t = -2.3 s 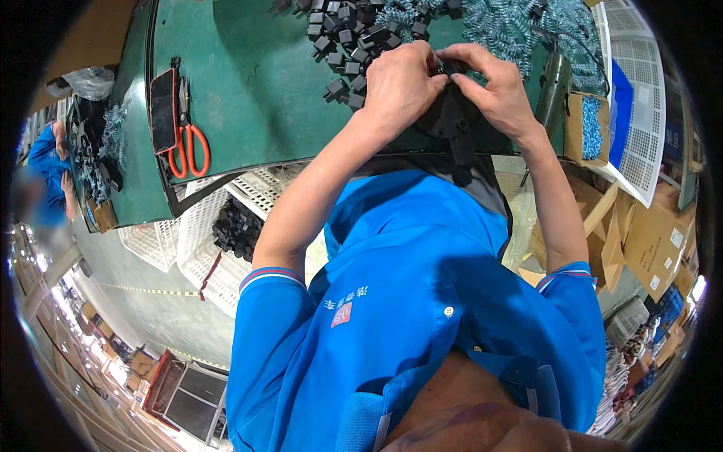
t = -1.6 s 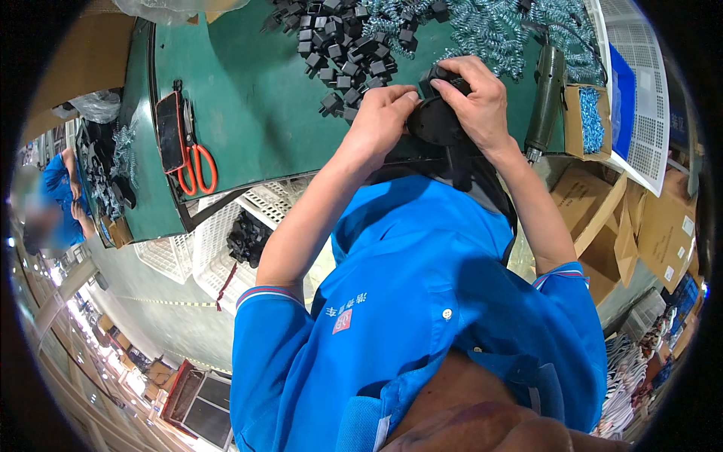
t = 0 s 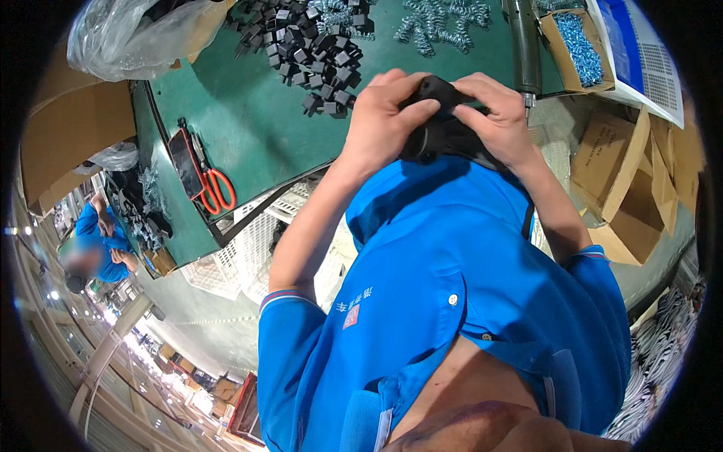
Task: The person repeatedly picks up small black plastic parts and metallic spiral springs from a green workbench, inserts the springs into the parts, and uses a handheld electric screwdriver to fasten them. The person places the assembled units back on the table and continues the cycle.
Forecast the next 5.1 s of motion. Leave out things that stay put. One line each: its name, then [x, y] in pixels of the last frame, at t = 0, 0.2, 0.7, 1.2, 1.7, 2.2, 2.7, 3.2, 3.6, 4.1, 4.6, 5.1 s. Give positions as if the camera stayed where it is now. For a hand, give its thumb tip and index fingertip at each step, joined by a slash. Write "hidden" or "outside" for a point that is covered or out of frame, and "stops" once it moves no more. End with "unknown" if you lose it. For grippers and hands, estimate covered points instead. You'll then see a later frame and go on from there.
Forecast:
dark green electric screwdriver: [526, 45] [526, 45] [524, 52] [549, 41] [546, 18] [541, 18] [547, 19] [535, 18] [529, 31] [524, 38] stops
round black plastic housing: [435, 116] [432, 104] [413, 106] [414, 99] [412, 101] [414, 100] [414, 101] [416, 102] [419, 97] hidden hidden hidden
small blue screw: hidden hidden [523, 143] [511, 130] [447, 85] [443, 83] [451, 81] hidden hidden hidden hidden hidden
left hand: [431, 104]/[431, 81] [438, 100]/[433, 72] [440, 102]/[439, 79] [447, 98]/[441, 77] [449, 98]/[441, 81] [449, 98]/[443, 80] [448, 98]/[444, 81] [448, 102]/[444, 84] [449, 98]/[445, 81] [275, 242]/[269, 235] outside/[221, 7] [229, 6]/[237, 8]
right hand: [456, 105]/[449, 87] [460, 93]/[447, 79] [517, 62]/[533, 39] [538, 48]/[530, 23] [505, 8]/outside [486, 13]/outside [496, 5]/outside [475, 63]/outside [517, 40]/[528, 21] [580, 43]/[585, 42] [581, 41]/[586, 44] [607, 60]/[604, 55]

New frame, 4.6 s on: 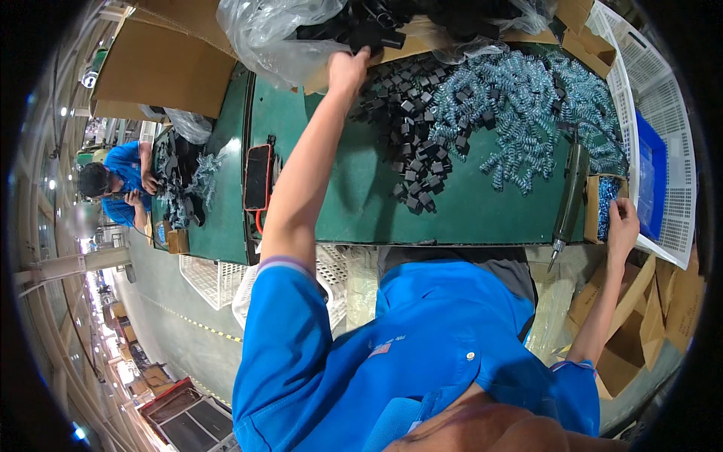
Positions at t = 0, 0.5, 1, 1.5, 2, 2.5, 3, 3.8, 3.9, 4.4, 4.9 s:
round black plastic housing: [367, 34] [383, 56] [489, 229] stops
small black plastic cap: hidden hidden hidden hidden hidden hidden hidden [485, 183] [493, 184] [498, 187] [501, 187]
metal spiral spring: hidden hidden hidden hidden [456, 164] [488, 188] [489, 189] hidden hidden hidden hidden
left hand: [364, 49]/[359, 60] [369, 66]/[372, 70] [469, 229]/[464, 220] [450, 153]/[461, 144] [478, 170]/[475, 160] [490, 194]/[493, 187] [431, 151]/[429, 133] [480, 193]/[480, 176] [486, 195]/[487, 177] [492, 194]/[492, 179] [490, 203]/[480, 161]
right hand: [614, 201]/[617, 203] [629, 218]/[629, 214] [557, 278]/[557, 275] [544, 276]/[543, 275] [540, 275]/[540, 273] [543, 279]/[545, 275] unknown

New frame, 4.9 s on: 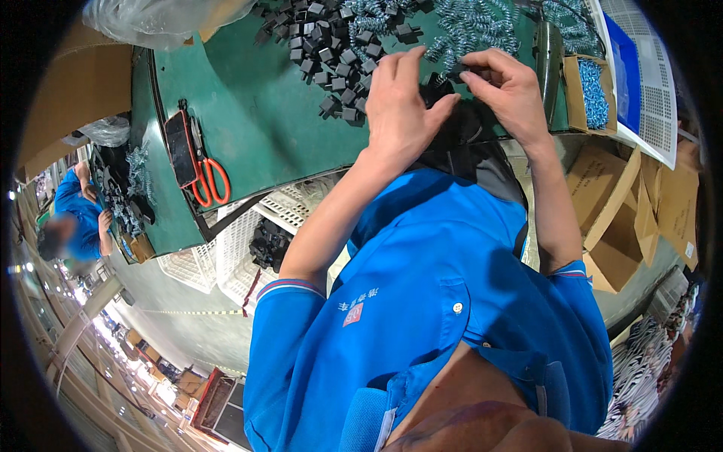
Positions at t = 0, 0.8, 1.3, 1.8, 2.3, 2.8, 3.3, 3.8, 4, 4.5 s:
dark green electric screwdriver: [549, 70] [549, 70] [549, 70] [549, 70] [549, 70] [548, 77] [546, 90] [597, 94] [601, 93] [585, 95]
round black plastic housing: [456, 124] [453, 128] [448, 161] [436, 148] [436, 129] [418, 124] stops
small black plastic cap: [458, 75] [454, 84] [458, 110] [462, 117] hidden hidden hidden hidden hidden hidden
small blue screw: hidden hidden hidden hidden [528, 165] [527, 166] [539, 185] [494, 131] [491, 125] [491, 122]
left hand: [447, 95]/[422, 47] [424, 99]/[427, 90] [417, 129]/[435, 111] [433, 131]/[438, 98] [445, 126]/[436, 96] [448, 121]/[443, 92] [452, 127]/[450, 104] [455, 122]/[446, 106] stops
right hand: [464, 77]/[463, 62] [448, 93]/[448, 71] [446, 125]/[454, 94] [460, 133]/[464, 111] [464, 116]/[456, 102] [528, 100]/[548, 80] [533, 98]/[547, 73] [567, 74]/[562, 33] [562, 68]/[566, 18] [534, 62]/[543, 24]

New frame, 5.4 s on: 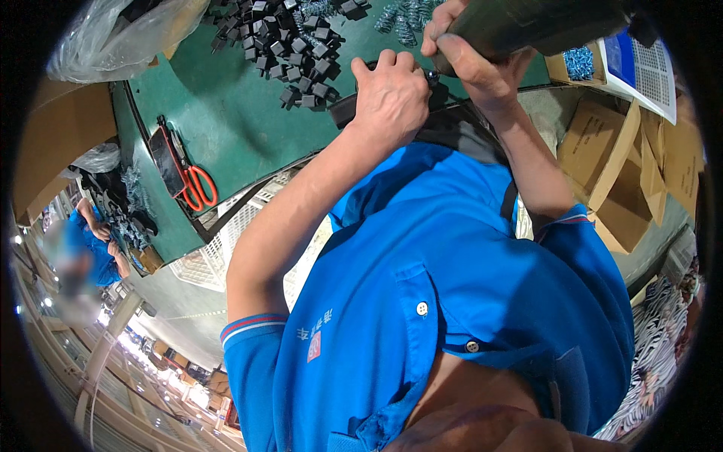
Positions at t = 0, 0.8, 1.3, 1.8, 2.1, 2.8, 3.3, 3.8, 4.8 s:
dark green electric screwdriver: [531, 25] outside [516, 8] [535, 19] [534, 19] [524, 16] [517, 12] [552, 14] [514, 13]
small blue screw: [432, 76] [439, 74] [422, 83] [424, 77] [423, 78] [420, 77] [424, 78] [444, 88] [419, 77]
right hand: [437, 35]/outside outside outside [525, 1]/outside [508, 2]/outside [497, 17]/outside unknown

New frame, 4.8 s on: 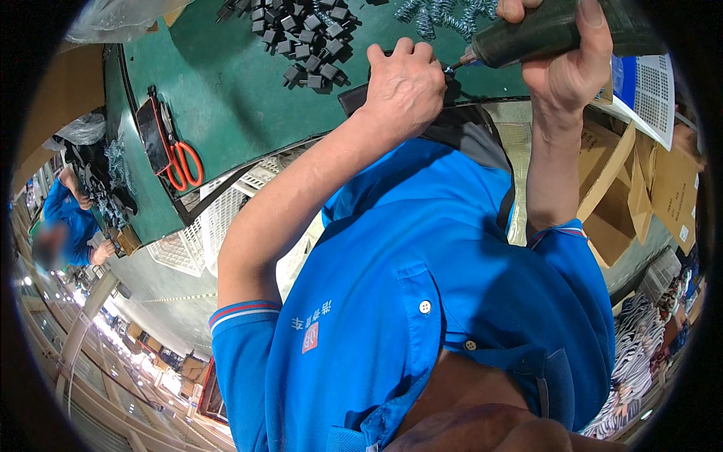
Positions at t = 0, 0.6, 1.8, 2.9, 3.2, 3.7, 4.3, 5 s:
dark green electric screwdriver: [559, 27] [565, 30] [538, 49] [531, 35] stops
round black plastic housing: hidden [397, 91] [396, 114] [391, 167] [383, 163] [374, 167] [362, 183] hidden
small blue screw: [448, 70] [454, 68] [412, 108] [390, 108] [383, 111] hidden hidden hidden
right hand: [616, 7]/outside [571, 49]/outside [564, 25]/[533, 12] [392, 98]/[409, 131] [386, 101]/[408, 131] [371, 108]/[393, 137] [347, 122]/[374, 152] [588, 64]/[589, 63]

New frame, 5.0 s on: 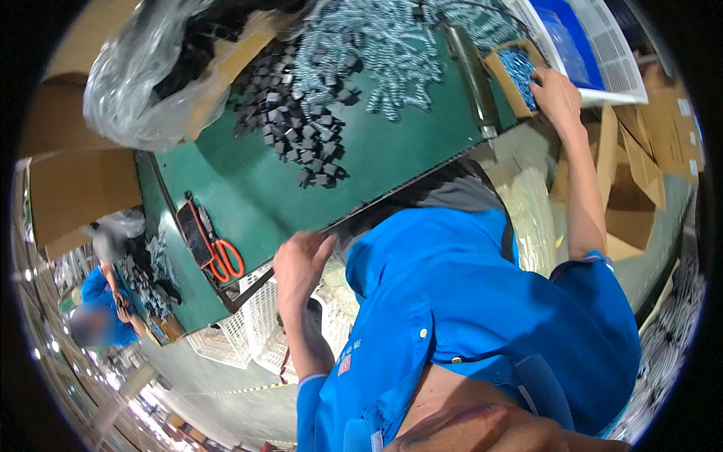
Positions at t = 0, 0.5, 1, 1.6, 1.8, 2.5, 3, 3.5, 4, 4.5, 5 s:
round black plastic housing: hidden hidden [219, 47] [391, 162] stops
metal spiral spring: hidden hidden hidden hidden hidden hidden hidden hidden [363, 92] [389, 118] [350, 124]
left hand: [332, 241]/[322, 246] [222, 59]/[224, 62] [225, 58]/[217, 61] [379, 164]/[375, 158] [384, 176]/[362, 160] [367, 80]/[370, 72] [371, 77]/[373, 75] [360, 83]/[354, 71] [355, 87]/[358, 83] [375, 123]/[373, 115] [346, 124]/[349, 118]
right hand: [534, 80]/[536, 79] [541, 86]/[547, 86] [510, 171]/[509, 169] [487, 165]/[486, 160] [487, 168]/[486, 159] [491, 170]/[491, 160] [487, 172]/[487, 161] [490, 169]/[489, 159] [492, 166]/[491, 154] [398, 114]/[392, 111] [367, 56]/[369, 44]

